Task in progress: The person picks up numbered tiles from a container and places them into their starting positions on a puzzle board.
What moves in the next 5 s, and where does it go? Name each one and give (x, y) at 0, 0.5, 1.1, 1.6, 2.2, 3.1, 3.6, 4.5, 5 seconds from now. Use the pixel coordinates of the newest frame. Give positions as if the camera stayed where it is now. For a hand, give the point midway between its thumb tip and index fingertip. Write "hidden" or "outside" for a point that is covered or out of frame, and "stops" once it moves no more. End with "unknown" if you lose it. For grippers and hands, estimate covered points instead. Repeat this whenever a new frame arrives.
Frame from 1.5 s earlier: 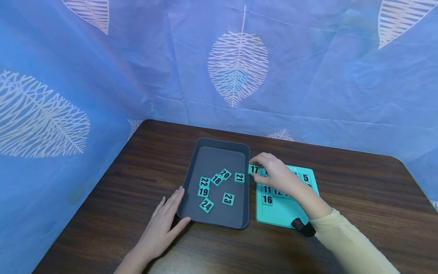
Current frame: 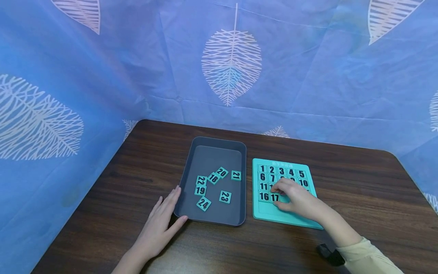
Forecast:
teal number 18 tile: (214, 178) (214, 178) (214, 178) (214, 178) (213, 179) (215, 181) (221, 179) (285, 195) (288, 199)
right hand: (277, 199) (277, 200) (253, 183) (218, 177) (215, 180) (216, 182) (223, 179) (286, 195) (289, 200)

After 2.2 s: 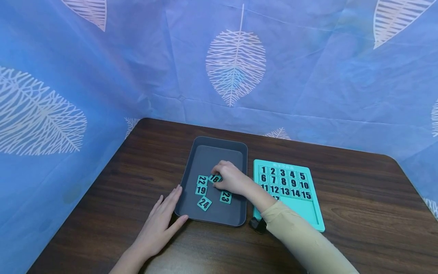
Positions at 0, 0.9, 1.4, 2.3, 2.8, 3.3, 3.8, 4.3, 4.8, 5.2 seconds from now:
teal number 18 tile: (214, 179) (216, 181) (223, 179) (287, 196) (289, 201) stops
right hand: (217, 180) (217, 182) (225, 179) (287, 197) (290, 201) (289, 202) (288, 202) (280, 197) (244, 179) (211, 186)

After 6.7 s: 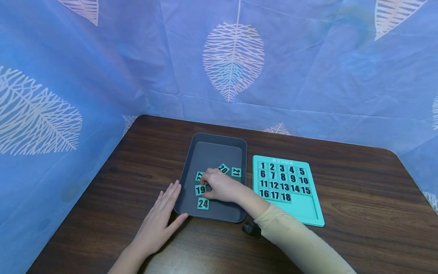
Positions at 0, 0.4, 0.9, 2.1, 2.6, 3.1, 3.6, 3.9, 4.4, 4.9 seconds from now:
teal number 19 tile: (201, 190) (216, 184) (269, 184) (298, 199) stops
right hand: (206, 191) (223, 187) (275, 186) (303, 200) (302, 200) (299, 198) (270, 182) (242, 173) (225, 167) (225, 169)

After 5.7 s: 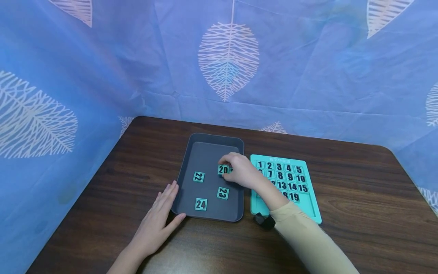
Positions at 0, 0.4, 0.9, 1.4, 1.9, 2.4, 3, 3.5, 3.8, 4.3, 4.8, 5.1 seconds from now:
teal number 20 tile: (223, 170) (252, 169) (288, 180) (310, 195) (308, 199) stops
right hand: (226, 170) (255, 170) (291, 180) (311, 195) (310, 199) (308, 199) (307, 199) (302, 193) (282, 181) (243, 170) (232, 168) (232, 170)

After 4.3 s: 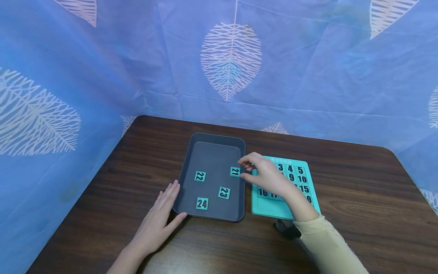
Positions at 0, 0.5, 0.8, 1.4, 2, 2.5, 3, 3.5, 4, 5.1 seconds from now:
teal number 21 tile: (235, 171) (235, 171) (234, 171) (231, 173) (226, 175) (225, 178) (230, 175) (264, 191) (265, 201) (263, 202)
right hand: (245, 170) (233, 168) (233, 169) (231, 172) (224, 175) (227, 178) (234, 177) (266, 193) (269, 203) (266, 202)

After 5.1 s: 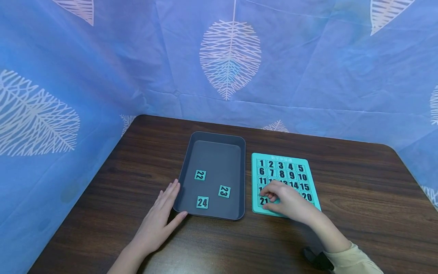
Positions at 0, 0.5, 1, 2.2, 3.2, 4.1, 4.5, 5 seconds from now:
teal number 22 tile: (200, 175) (200, 175) (200, 175) (200, 175) (202, 182) (229, 181) (266, 193) (277, 202)
right hand: (266, 201) (246, 184) (218, 177) (205, 176) (204, 182) (233, 182) (268, 194) (280, 203)

